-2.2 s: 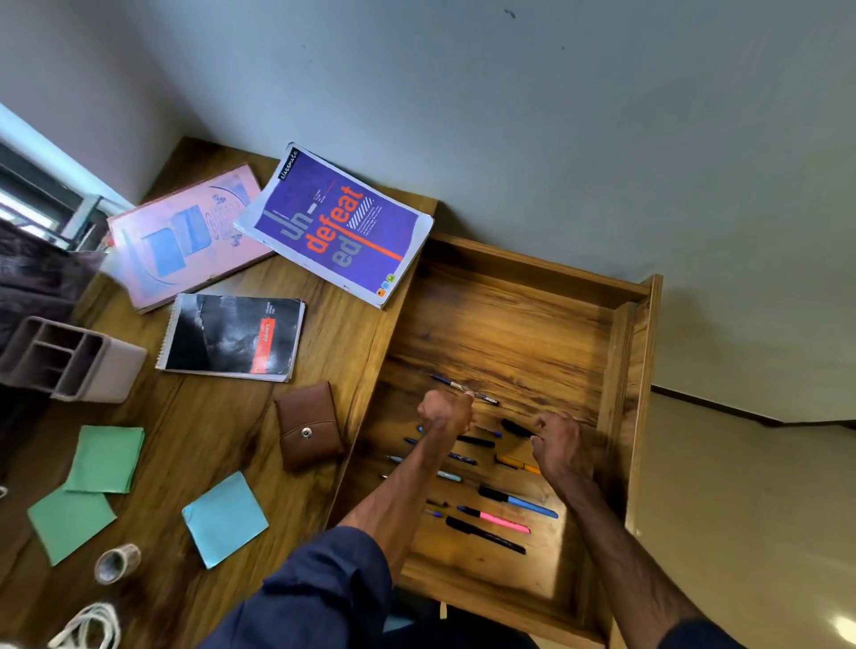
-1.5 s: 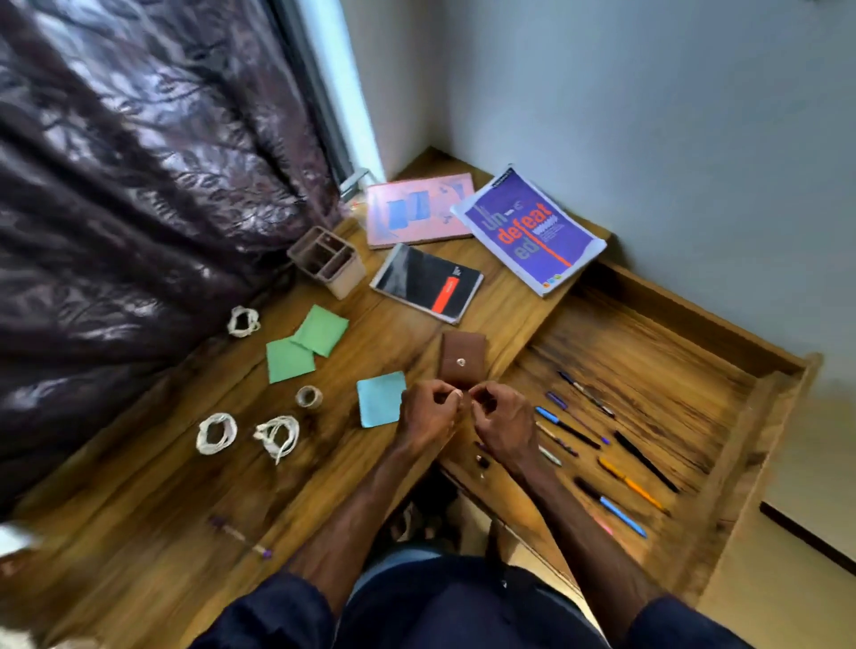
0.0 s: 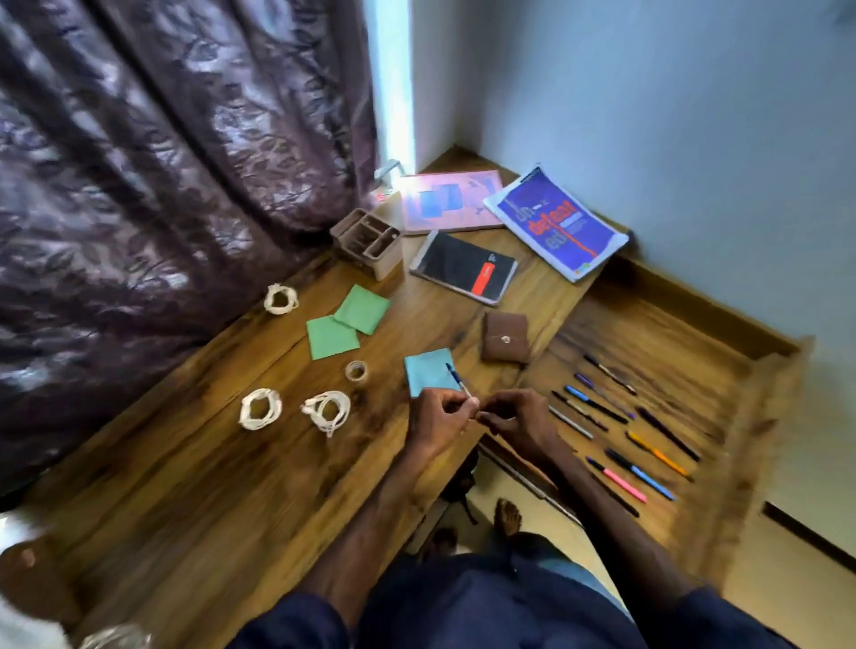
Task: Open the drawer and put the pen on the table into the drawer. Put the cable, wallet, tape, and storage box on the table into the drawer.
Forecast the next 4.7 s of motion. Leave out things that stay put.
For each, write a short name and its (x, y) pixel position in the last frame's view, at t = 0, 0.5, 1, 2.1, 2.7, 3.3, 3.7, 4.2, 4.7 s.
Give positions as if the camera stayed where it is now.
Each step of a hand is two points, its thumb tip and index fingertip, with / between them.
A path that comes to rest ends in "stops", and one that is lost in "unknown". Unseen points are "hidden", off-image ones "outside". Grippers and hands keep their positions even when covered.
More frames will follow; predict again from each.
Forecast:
slim pen with dark cap: (461, 384) (598, 409) (543, 415) hidden (540, 418) stops
round coiled white cable: (261, 408) (261, 408) (261, 408) (261, 408) (261, 408) (261, 407) (264, 407) (319, 363) (508, 336)
loosely coiled white cable: (326, 411) (326, 411) (326, 411) (326, 411) (326, 411) (322, 421) (325, 398) (365, 360) (538, 353)
left hand: (476, 400)/(470, 401) (603, 409)/(599, 410) (610, 415)/(609, 417) (452, 370)/(456, 373) (326, 397)/(328, 396) (267, 410)/(252, 400) (275, 409)/(268, 405) (333, 367)/(321, 366) (513, 350)/(511, 335)
right hand: (478, 418)/(477, 414) (669, 441)/(663, 438) (693, 445)/(689, 444) (486, 363)/(483, 361) (358, 376)/(357, 379) (320, 402)/(313, 388) (332, 375)/(324, 375) (377, 349)/(378, 349) (553, 355)/(554, 350)

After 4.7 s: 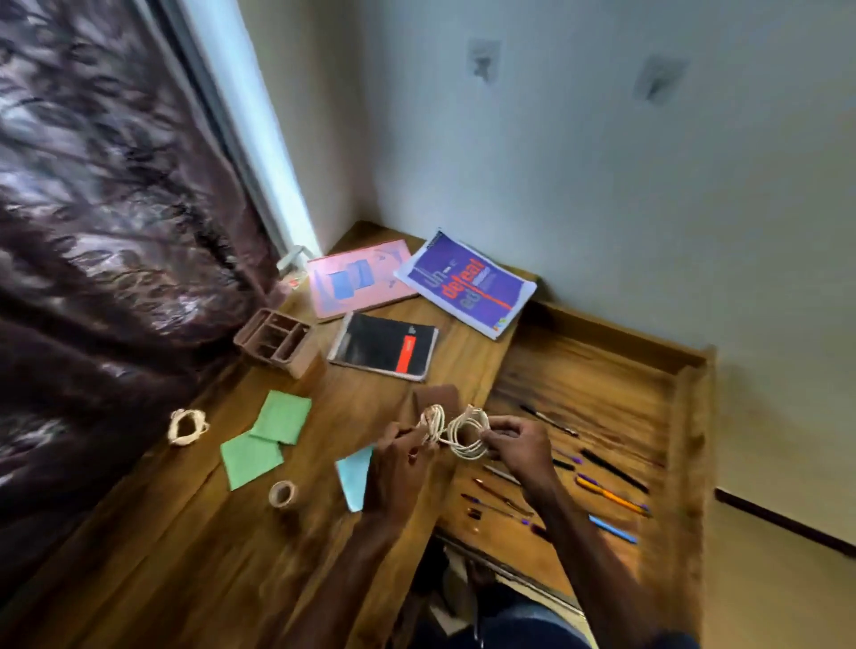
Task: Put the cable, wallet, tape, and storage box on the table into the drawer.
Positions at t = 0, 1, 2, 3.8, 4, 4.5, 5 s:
round coiled white cable: (432, 426) (529, 379) (522, 384) stops
loosely coiled white cable: (468, 432) (569, 389) (536, 358) stops
small coiled white cable: (187, 427) (187, 427) (187, 427) (201, 433) (296, 397) (521, 377) (576, 365)
left hand: (436, 444)/(433, 427) (527, 385)/(531, 378) (514, 372)/(516, 364) (193, 446)/(192, 441) (283, 417)/(285, 417) (487, 410)/(491, 399) (548, 384)/(546, 385)
right hand: (481, 435)/(482, 429) (582, 383)/(586, 381) (535, 364)/(534, 353) (288, 441)/(276, 444) (300, 401)/(303, 416) (532, 385)/(528, 386) (588, 367)/(584, 372)

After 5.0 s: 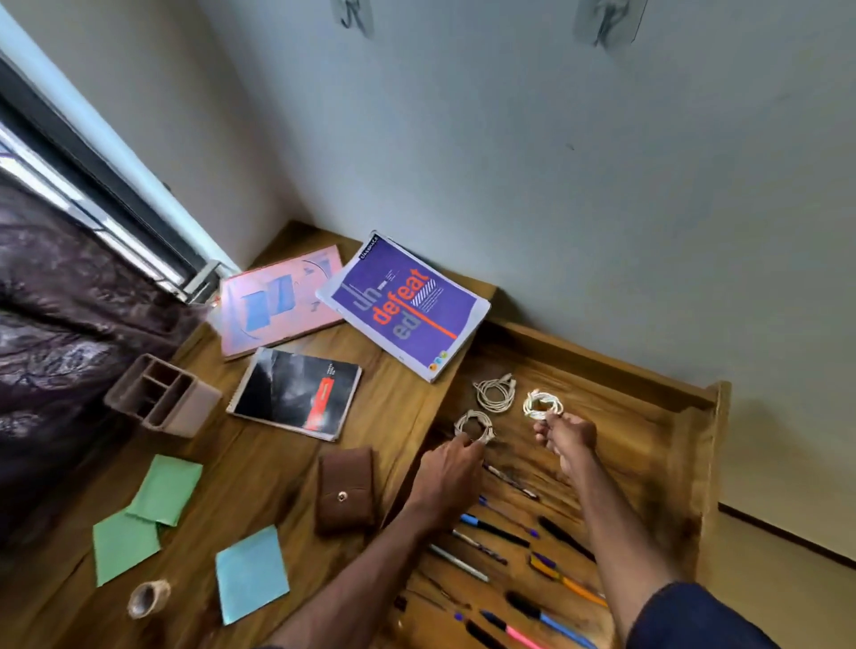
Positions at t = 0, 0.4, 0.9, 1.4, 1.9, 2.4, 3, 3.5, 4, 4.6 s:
brown leather wallet: (345, 490) (345, 490) (345, 490) (328, 491) (293, 507) (393, 510) (557, 464) (539, 444) stops
small roll of tape: (148, 598) (148, 598) (148, 598) (148, 598) (153, 592) (287, 532) (456, 493) (479, 471) (555, 490) (583, 493)
left hand: (481, 455)/(482, 454) (481, 452)/(480, 452) (335, 504)/(341, 482) (169, 571)/(179, 549) (141, 609)/(125, 587) (287, 558)/(275, 531) (470, 513)/(462, 480) (493, 489)/(486, 463) (559, 508)/(562, 472) (522, 525)/(535, 492)
right hand: (550, 417)/(548, 420) (538, 431)/(550, 426) (355, 503)/(359, 492) (292, 517)/(337, 472) (261, 531)/(289, 512) (380, 532)/(383, 518) (564, 477)/(570, 473) (563, 463)/(576, 457) (548, 494)/(556, 489) (580, 506)/(590, 489)

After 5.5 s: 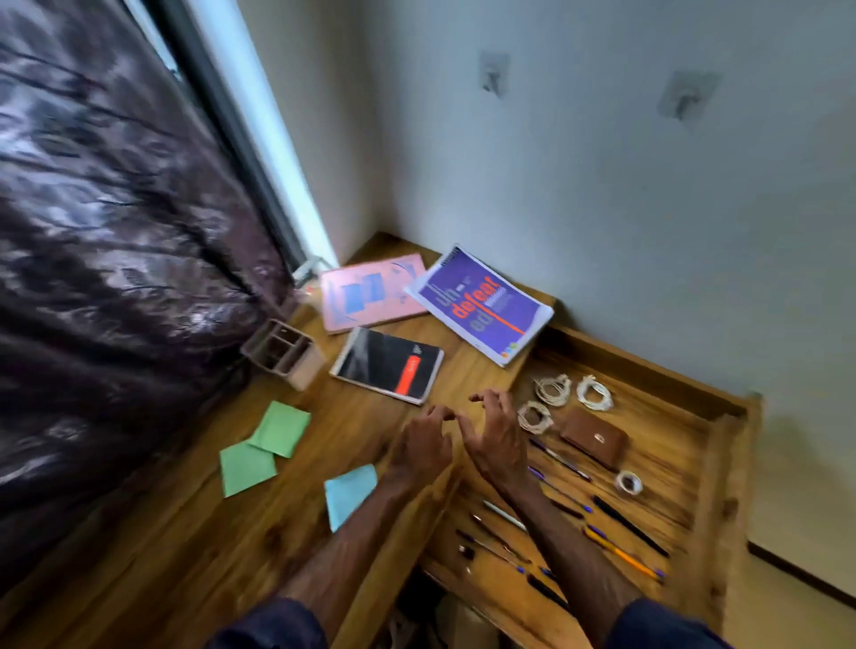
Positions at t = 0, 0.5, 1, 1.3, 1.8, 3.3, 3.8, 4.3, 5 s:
beige divided storage box: (282, 353) (282, 353) (280, 351) (285, 354) (306, 367) (654, 436) (668, 425) (676, 427) (674, 430)
left hand: (450, 432)/(457, 413) (261, 439)/(264, 422) (248, 442)/(254, 412) (253, 449)/(262, 422) (248, 438)/(261, 414) (652, 420)/(632, 434) (620, 441)/(606, 432) (623, 457)/(612, 449) (625, 564)/(623, 563)
right hand: (461, 413)/(471, 400) (313, 421)/(320, 397) (260, 390)/(272, 350) (265, 380)/(280, 340) (289, 404)/(302, 373) (673, 428)/(680, 420) (689, 417)/(701, 417) (691, 417)/(720, 416) (682, 540)/(685, 534)

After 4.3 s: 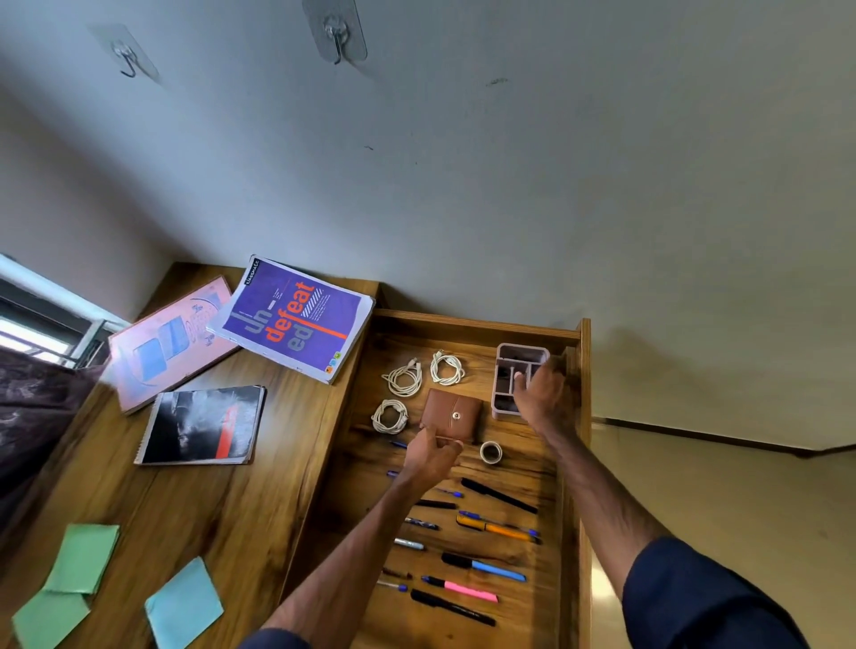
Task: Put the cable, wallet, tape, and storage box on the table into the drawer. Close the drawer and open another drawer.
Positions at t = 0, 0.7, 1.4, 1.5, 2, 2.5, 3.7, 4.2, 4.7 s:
wooden desk drawer: (448, 488) (448, 488) (448, 488) (448, 488) (448, 488) (457, 483) (361, 433) stops
left hand: (460, 444)/(451, 437) (459, 576)/(463, 571) (524, 615)/(534, 614) (540, 601)/(549, 601) (594, 554)/(630, 572) (518, 534)/(550, 507) (277, 492)/(320, 493) (263, 486)/(308, 485) (268, 507)/(303, 512)
right hand: (519, 373)/(548, 360) (500, 535)/(506, 523) (542, 577)/(542, 572) (552, 562)/(550, 551) (597, 510)/(590, 491) (561, 435)/(549, 448) (335, 396)/(357, 419) (309, 406)/(338, 412) (316, 474)/(319, 483)

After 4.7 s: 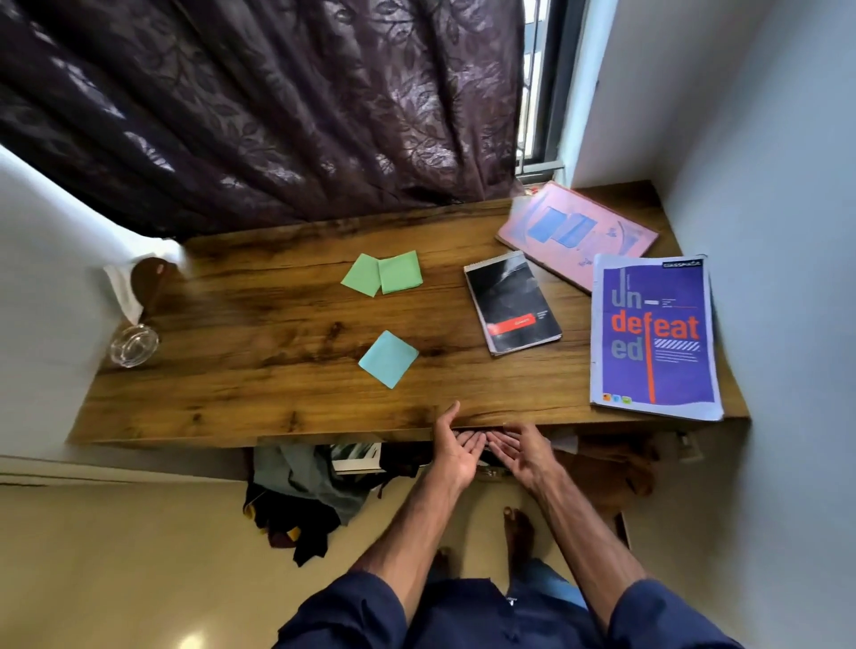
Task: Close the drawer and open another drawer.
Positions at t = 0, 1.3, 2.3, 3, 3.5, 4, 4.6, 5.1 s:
wooden desk drawer: hidden (259, 441) (272, 457) (251, 453) (240, 485) (229, 532) (229, 514) (229, 514)
left hand: (469, 405)/(470, 426) (184, 438)/(215, 438) (183, 462)/(230, 463) (215, 463)/(229, 454) (176, 569)/(173, 569) outside outside outside
right hand: (504, 428)/(496, 430) (308, 446)/(299, 459) (292, 463)/(291, 463) (240, 456)/(255, 463) (215, 570)/(230, 572) outside outside outside

